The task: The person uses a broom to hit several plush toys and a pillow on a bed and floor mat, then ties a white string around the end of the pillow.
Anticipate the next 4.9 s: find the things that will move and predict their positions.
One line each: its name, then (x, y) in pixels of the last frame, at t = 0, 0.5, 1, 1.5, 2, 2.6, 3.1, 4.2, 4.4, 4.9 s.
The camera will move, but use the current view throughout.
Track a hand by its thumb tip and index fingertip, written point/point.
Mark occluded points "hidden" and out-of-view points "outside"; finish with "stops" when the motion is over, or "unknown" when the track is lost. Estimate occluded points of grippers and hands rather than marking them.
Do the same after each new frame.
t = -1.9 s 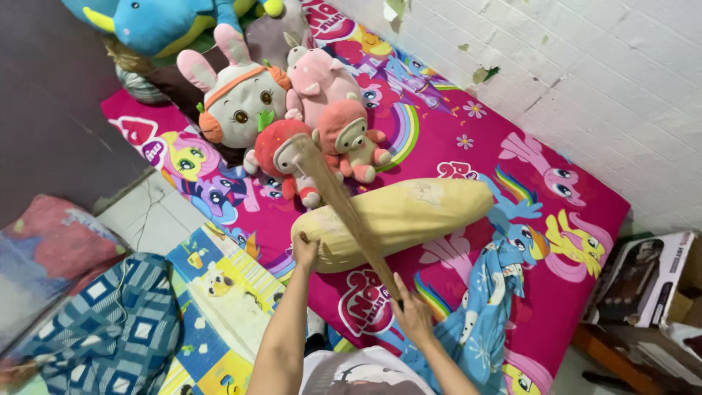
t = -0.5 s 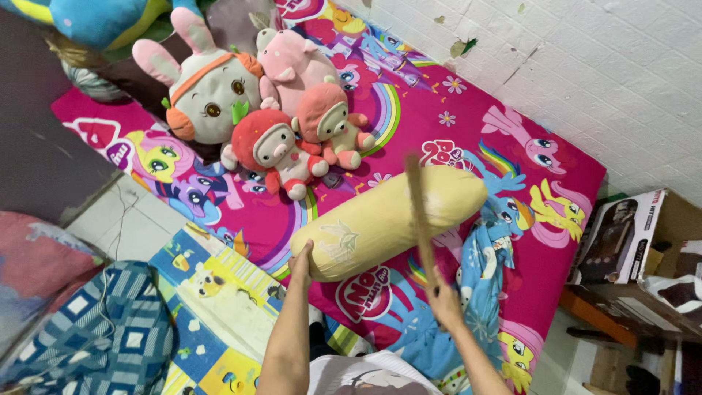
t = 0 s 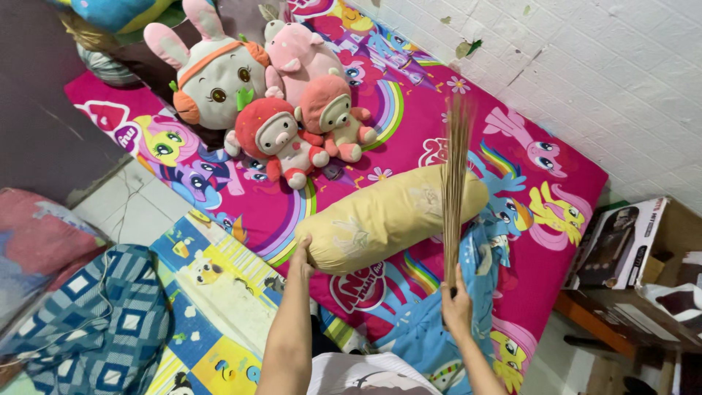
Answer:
brown stick broom: (453, 208) (466, 220) (456, 257) (450, 253) stops
yellow bolster pillow: (392, 217) (400, 202) (397, 187) (416, 182) (421, 183) (416, 179) (413, 182) (427, 193) (428, 196) (432, 198)
white string: hidden hidden (381, 162) (426, 197) (434, 195) (429, 190) (441, 196) (451, 211) stops
left hand: (312, 230)/(313, 233) (331, 204)/(319, 188) (375, 181)/(386, 173) (418, 209)/(412, 204) (433, 223)/(432, 212) (432, 214)/(428, 200) (435, 202)/(437, 188) (453, 219)/(449, 210) (448, 217)/(448, 208) (446, 206)/(440, 208)
right hand: (443, 285)/(460, 266) (439, 281)/(461, 268) (451, 252)/(468, 242) (425, 202)/(434, 183) (441, 197)/(446, 193) (439, 188)/(442, 184) (475, 191)/(468, 190) (463, 201)/(460, 200) (466, 205)/(472, 198) (462, 213)/(459, 214)

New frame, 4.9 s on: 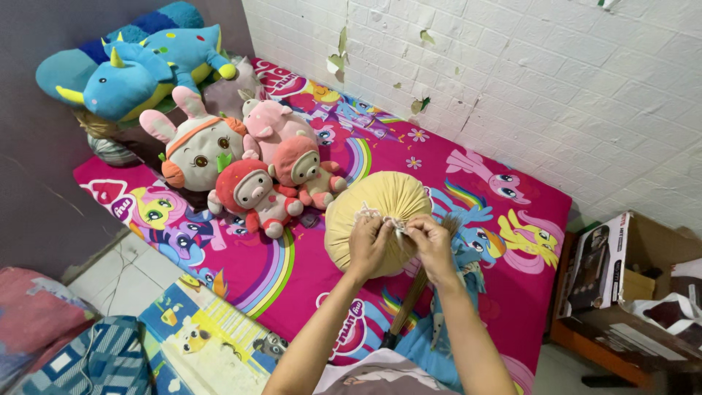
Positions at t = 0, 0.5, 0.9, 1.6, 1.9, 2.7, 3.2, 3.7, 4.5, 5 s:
yellow bolster pillow: (378, 218) (386, 217) (387, 208) (392, 209) (393, 211) (391, 214) (387, 215) (384, 215) (382, 219) (383, 222)
white string: (397, 227) (400, 224) (411, 220) (419, 226) (417, 223) (425, 211) (420, 209) (414, 212) (410, 218) (415, 215)
left hand: (390, 223)/(387, 226) (398, 222)/(396, 226) (399, 213)/(401, 207) (411, 222)/(412, 215) (413, 229)/(412, 218) (417, 228)/(415, 219) (409, 227)/(409, 222) (403, 226)/(403, 221) (398, 228)/(399, 224) (401, 235)/(401, 231)
right hand: (407, 229)/(405, 230) (403, 228)/(406, 222) (423, 234)/(427, 248) (426, 222)/(430, 210) (421, 218)/(420, 213) (422, 227)/(424, 221) (413, 221)/(417, 219) (418, 221)/(418, 218) (422, 222)/(424, 218) (407, 233)/(410, 230)

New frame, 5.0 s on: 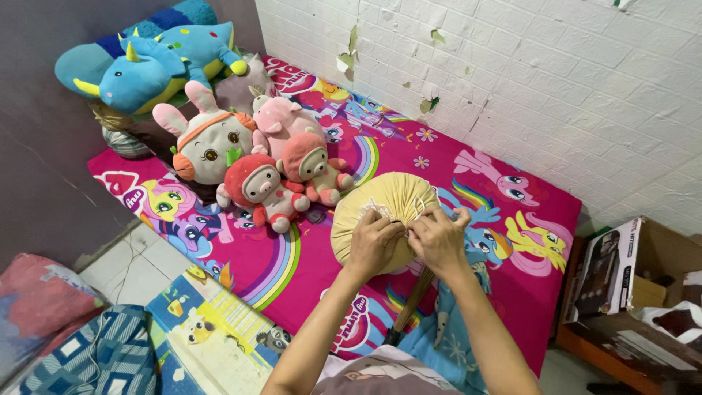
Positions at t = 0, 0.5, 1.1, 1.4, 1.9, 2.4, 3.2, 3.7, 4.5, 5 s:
white string: (417, 212) (419, 217) (416, 218) (412, 220) (414, 219) (413, 221) (407, 222) (397, 224) (409, 228) (412, 232)
left hand: (402, 232)/(403, 227) (405, 238)/(407, 232) (402, 237)/(403, 232) (402, 235)/(399, 233) (405, 238)/(404, 233) (404, 241)/(402, 234) (400, 237)/(398, 232) (395, 234)/(392, 229) (372, 230)/(376, 241) (406, 238)/(407, 229)
right hand: (409, 230)/(412, 227) (415, 233)/(417, 232) (410, 235)/(413, 233) (406, 235)/(410, 233) (409, 237)/(413, 234) (407, 238)/(412, 237) (405, 233)/(409, 231) (401, 230)/(404, 229) (421, 211)/(419, 210) (412, 213)/(412, 215)

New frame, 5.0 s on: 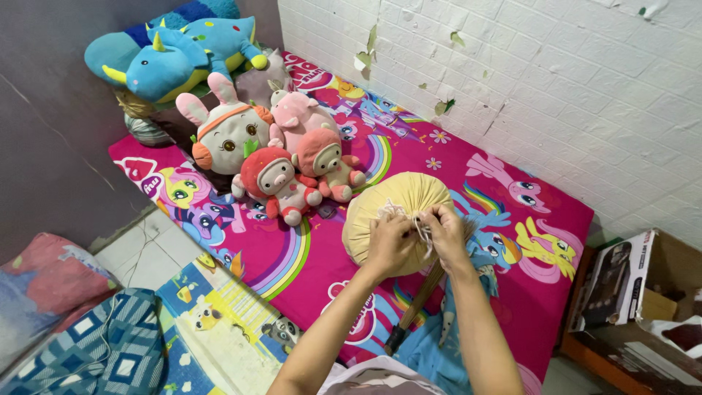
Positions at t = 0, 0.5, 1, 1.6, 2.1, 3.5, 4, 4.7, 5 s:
yellow bolster pillow: (397, 218) (397, 222) (402, 223) (400, 235) (399, 235) (387, 222) (356, 224) (332, 212) (334, 198)
white string: (422, 232) (425, 233) (435, 229) (447, 220) (482, 186) (428, 169) (341, 221) stops
left hand: (417, 237)/(418, 228) (417, 234)/(417, 230) (422, 233)/(419, 231) (416, 255)/(417, 253) (407, 223)/(410, 231) (365, 236)/(341, 201) (323, 210)/(319, 178) (286, 174)/(315, 165) (268, 158)/(310, 149)
right hand: (424, 213)/(424, 215) (423, 225)/(420, 221) (466, 212)/(479, 211) (473, 200)/(471, 205) (515, 162)/(517, 160) (422, 178)/(425, 173) (421, 177)/(417, 175) (374, 174)/(364, 177) (394, 178)/(383, 173)

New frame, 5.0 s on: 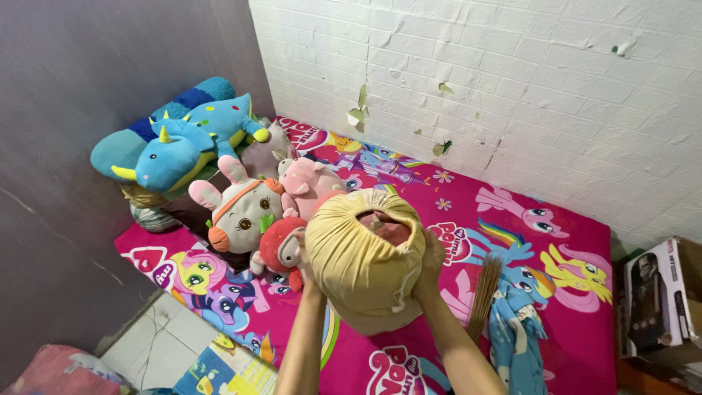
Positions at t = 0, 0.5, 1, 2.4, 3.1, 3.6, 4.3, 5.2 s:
yellow bolster pillow: (367, 262) (372, 301) (376, 319) (382, 317) (381, 321) (385, 323) stops
white string: (401, 292) (401, 292) (396, 319) (412, 277) (398, 283) (411, 297) (427, 310) (421, 300)
left hand: (294, 230)/(334, 214) (377, 291)/(363, 262) (387, 303)/(381, 301) (405, 299)/(404, 296) (398, 293)/(397, 292) (399, 298)/(397, 300) (402, 313)/(400, 310) (402, 301)/(402, 299)
right hand: (427, 233)/(413, 228) (407, 259)/(407, 273) (402, 299)/(409, 305) (431, 257)/(433, 264) (403, 292)/(401, 293) (407, 298)/(404, 298) (400, 304)/(398, 303) (405, 297)/(402, 301)

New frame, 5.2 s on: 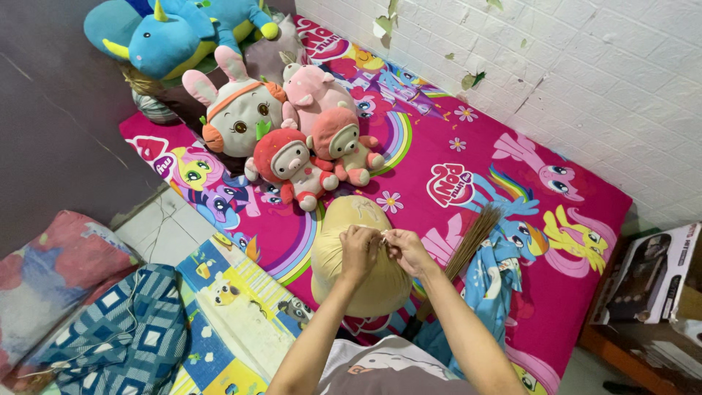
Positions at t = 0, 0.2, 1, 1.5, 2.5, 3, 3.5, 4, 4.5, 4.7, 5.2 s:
white string: (382, 234) (381, 235) (382, 242) (403, 240) (391, 234) (399, 243) (398, 243) (400, 236) (395, 249) (406, 235) (390, 221)
left hand: (378, 238)/(379, 235) (382, 245)/(380, 238) (352, 226)/(359, 236) (357, 219)/(363, 230) (385, 238)/(382, 235) (390, 253)/(390, 251) (386, 260)/(384, 256) (387, 255)/(385, 252) (383, 262)/(383, 262) (381, 250)/(379, 251) (389, 247)/(388, 246)
right hand: (386, 235)/(383, 238) (389, 233)/(386, 237) (400, 239)/(402, 237) (439, 220)/(433, 227) (392, 225)/(394, 229) (401, 207)/(397, 210) (422, 218)/(415, 216) (413, 222)/(416, 209) (414, 239)/(403, 232) (424, 221)/(417, 215) (397, 200)/(390, 200)

